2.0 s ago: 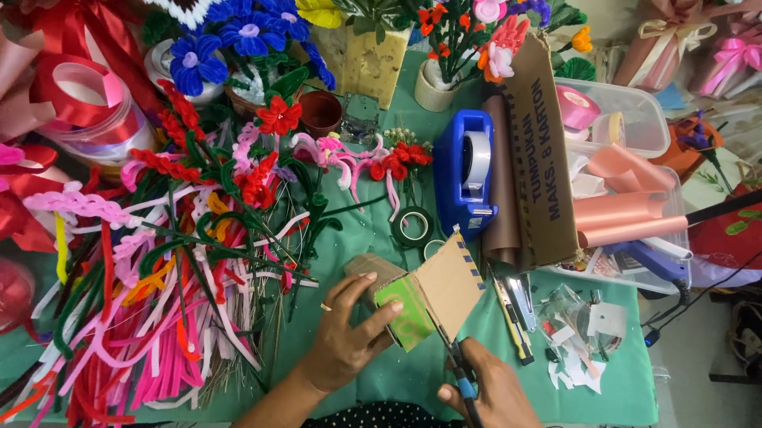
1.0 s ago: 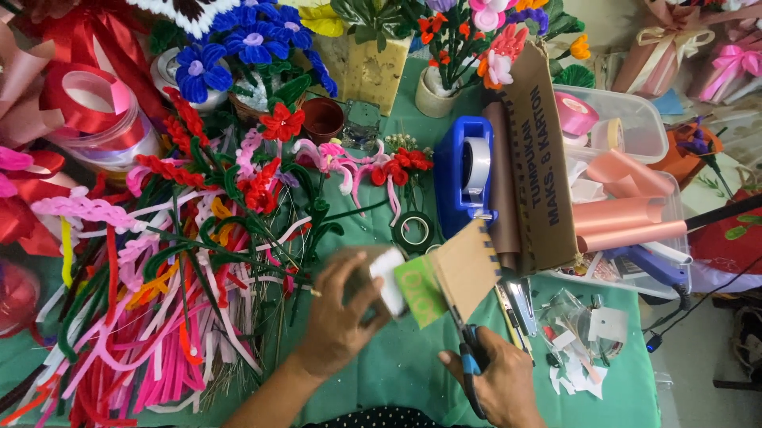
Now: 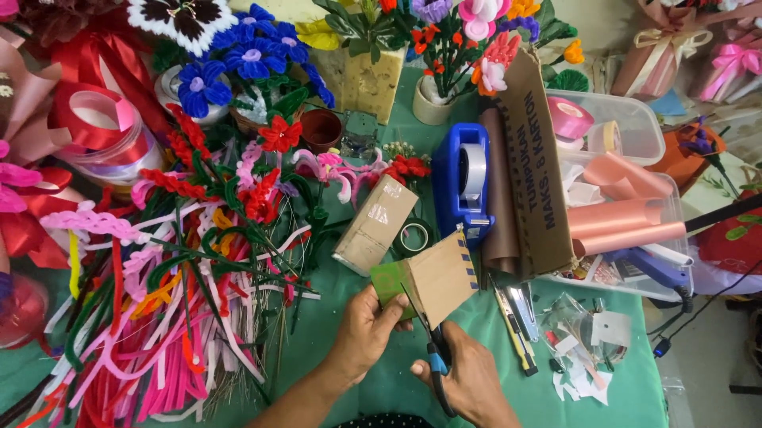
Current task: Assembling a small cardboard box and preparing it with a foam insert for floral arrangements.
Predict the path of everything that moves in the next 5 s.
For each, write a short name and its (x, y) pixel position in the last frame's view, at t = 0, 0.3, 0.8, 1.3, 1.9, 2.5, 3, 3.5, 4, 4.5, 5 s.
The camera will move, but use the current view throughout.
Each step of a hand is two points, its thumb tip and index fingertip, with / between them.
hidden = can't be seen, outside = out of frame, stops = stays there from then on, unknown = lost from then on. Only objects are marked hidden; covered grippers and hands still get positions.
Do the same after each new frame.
blue-handled scissors: (435, 353) (433, 355) (430, 354) (431, 354) (431, 350) (438, 332) (422, 341) (425, 336) (430, 337) (432, 341) (467, 339)
small green-faced cardboard rectangle: (392, 289) (393, 288) (386, 293) (394, 310) (397, 312) (401, 314) (378, 279) (382, 285) (385, 290) (393, 293) (434, 306)
brown cardboard scrap with green tab: (441, 278) (438, 279) (423, 279) (439, 289) (417, 293) (411, 272) (426, 248) stops
left hand: (405, 298)/(408, 292) (404, 300)/(409, 295) (392, 290)/(399, 285) (394, 298)/(407, 295) (395, 298)/(406, 301) (402, 304)/(412, 299) (383, 281)/(384, 271) (388, 287)/(386, 275) (393, 292)/(388, 289) (400, 294)/(393, 296) (443, 306)/(432, 306)
right hand: (411, 358)/(446, 358) (409, 355)/(444, 368) (406, 358)/(442, 370) (406, 354)/(435, 364) (406, 354)/(438, 370) (418, 342)/(439, 355) (402, 349)/(414, 356) (407, 341)/(420, 350) (411, 347)/(430, 357) (407, 350)/(431, 366) (440, 341)/(435, 339)

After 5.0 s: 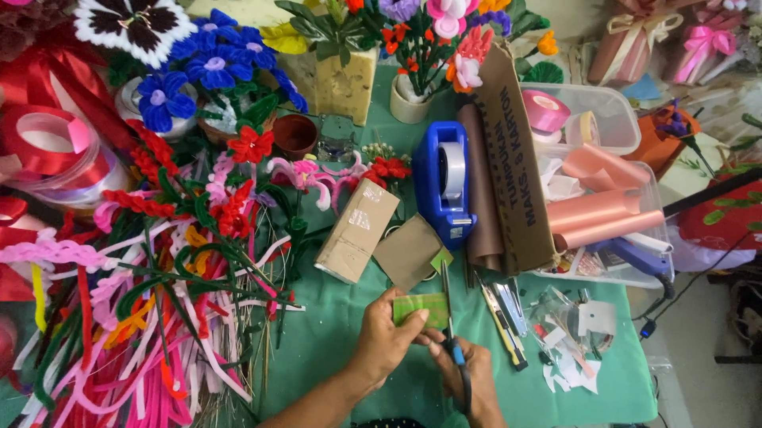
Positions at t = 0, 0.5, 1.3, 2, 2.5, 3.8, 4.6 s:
blue-handled scissors: (454, 345) (451, 337) (430, 332) stops
small green-faced cardboard rectangle: (420, 311) (369, 288) (371, 296) (378, 297) (384, 301) (431, 284) (429, 292)
brown cardboard scrap with green tab: (410, 252) (410, 252) (410, 252) (405, 251) (523, 182) (496, 222) (496, 222)
left hand: (429, 311)/(418, 311) (369, 297)/(375, 286) (363, 309)/(373, 285) (378, 321)/(382, 292) (382, 326)/(386, 296) (411, 287)/(399, 238) (377, 280)/(326, 218)
right hand: (429, 345)/(424, 342) (430, 353)/(467, 336) (422, 334)/(459, 297) (430, 259)/(446, 261) (555, 175)/(567, 173) (445, 297)/(449, 292) (445, 302)/(449, 304)

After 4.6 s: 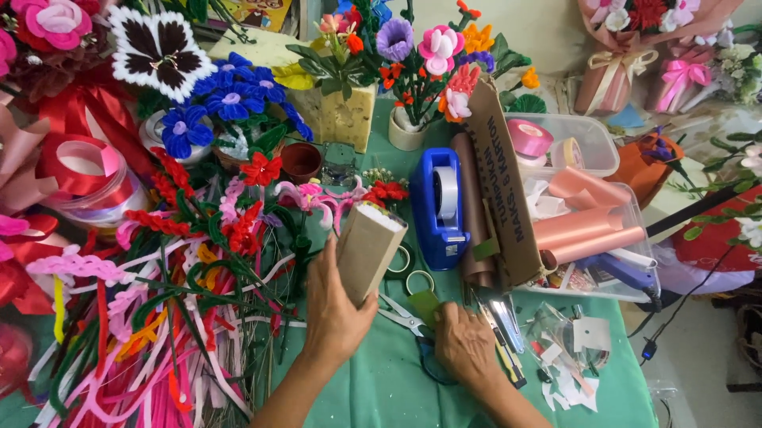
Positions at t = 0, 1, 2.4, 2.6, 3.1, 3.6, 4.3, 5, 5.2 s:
small cardboard box with white foam insert: (368, 251) (352, 304) (346, 312) (344, 312) (354, 315) (355, 315) (353, 263) stops
small green-faced cardboard rectangle: (426, 308) (437, 312) (432, 296) (433, 295) (439, 291) (435, 296) (439, 293) (441, 296) (446, 296)
left hand: (375, 294)/(328, 234) (376, 340)/(323, 294) (381, 345)/(328, 295) (380, 344)/(326, 296) (383, 343)/(326, 293) (381, 342)/(328, 294) (419, 365)/(415, 361) (428, 361)/(425, 346) (414, 364)/(423, 347)
right hand: (441, 318)/(445, 320) (446, 325)/(453, 325) (439, 311)/(453, 315) (440, 310)/(453, 312) (444, 306)/(458, 311) (440, 307)/(450, 313) (444, 304)/(450, 307) (448, 310)/(452, 312) (454, 308)/(460, 310)

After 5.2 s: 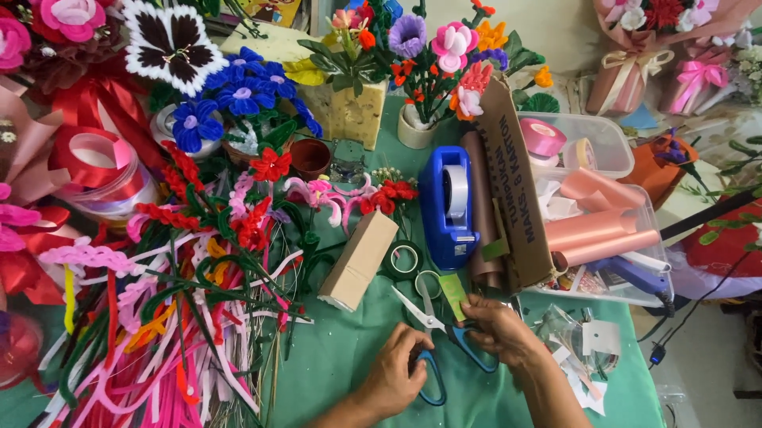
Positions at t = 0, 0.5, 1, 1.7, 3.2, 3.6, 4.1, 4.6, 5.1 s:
small cardboard box with white foam insert: (358, 260) (365, 245) (384, 298) (396, 327) (396, 324) (390, 316) (386, 265) (381, 253) (374, 255)
blue-handled scissors: (436, 333) (426, 281) stops
small green-faced cardboard rectangle: (454, 296) (459, 257) (451, 269) (402, 309) (397, 326) (388, 314) (386, 262) (381, 250) (375, 249)
left hand: (420, 363)/(429, 347) (381, 275)/(370, 230) (386, 331)/(352, 290) (376, 355)/(373, 303) (400, 353)/(398, 304) (394, 343)/(397, 306) (377, 293)/(383, 261) (362, 277)/(375, 250) (381, 288)/(370, 250)
right hand: (461, 308)/(468, 310) (461, 267)/(470, 273) (464, 282)/(479, 289) (429, 303)/(413, 297) (412, 336)/(394, 305) (403, 339)/(388, 300) (396, 284)/(390, 246) (386, 271)/(387, 238) (437, 256)/(437, 224)

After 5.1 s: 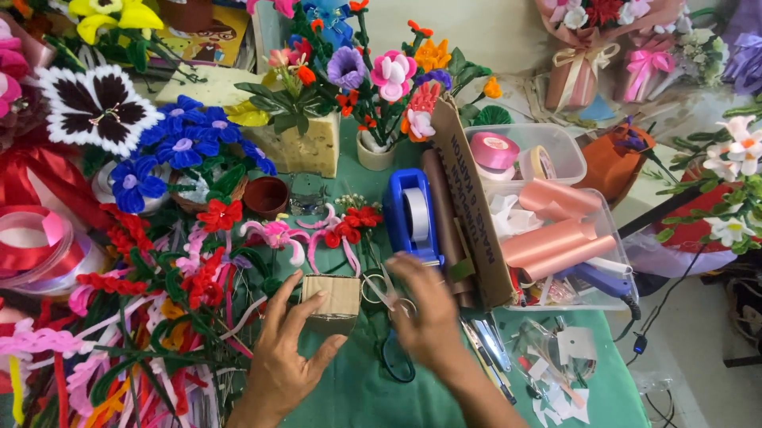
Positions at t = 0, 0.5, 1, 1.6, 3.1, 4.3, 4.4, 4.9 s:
left hand: (340, 336)/(327, 296) (349, 339)/(323, 297) (340, 332)/(321, 296) (339, 329)/(320, 295) (355, 327)/(320, 297) (354, 337)/(324, 305) stops
right hand: (395, 294)/(390, 263) (424, 240)/(444, 253) (429, 246)/(434, 253) (435, 276)/(430, 290) (429, 277)/(431, 292) (430, 278)/(431, 287) (429, 277)/(423, 291) (430, 280)/(426, 292)

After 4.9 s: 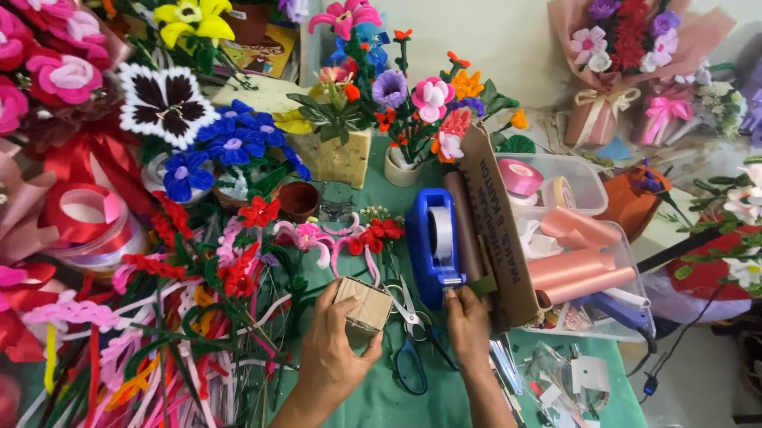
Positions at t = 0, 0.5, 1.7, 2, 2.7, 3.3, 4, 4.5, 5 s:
small cardboard box with white foam insert: (362, 309) (363, 311) (364, 309) (363, 309) (364, 311) (368, 314) (369, 319) stops
small green-faced cardboard rectangle: (363, 303) (364, 306) (366, 305) (364, 304) (366, 306) (369, 312) (371, 317) stops
strip of clear tape: hidden hidden hidden hidden (452, 280) (463, 311) (393, 309) (386, 315) (386, 319)
left hand: (378, 335)/(357, 302) (377, 337)/(357, 303) (376, 340)/(359, 301) (375, 340)/(359, 300) (375, 343)/(362, 303) (376, 349)/(364, 309) (377, 347)/(370, 312) (378, 347)/(377, 309) (376, 350)/(379, 311)
right hand: (451, 293)/(446, 305) (452, 291)/(451, 305) (456, 287)/(450, 309) (448, 289)/(456, 312) (453, 288)/(451, 304) (463, 318)/(483, 339) (396, 315)/(428, 319) (389, 321)/(414, 327) (391, 318)/(414, 322)

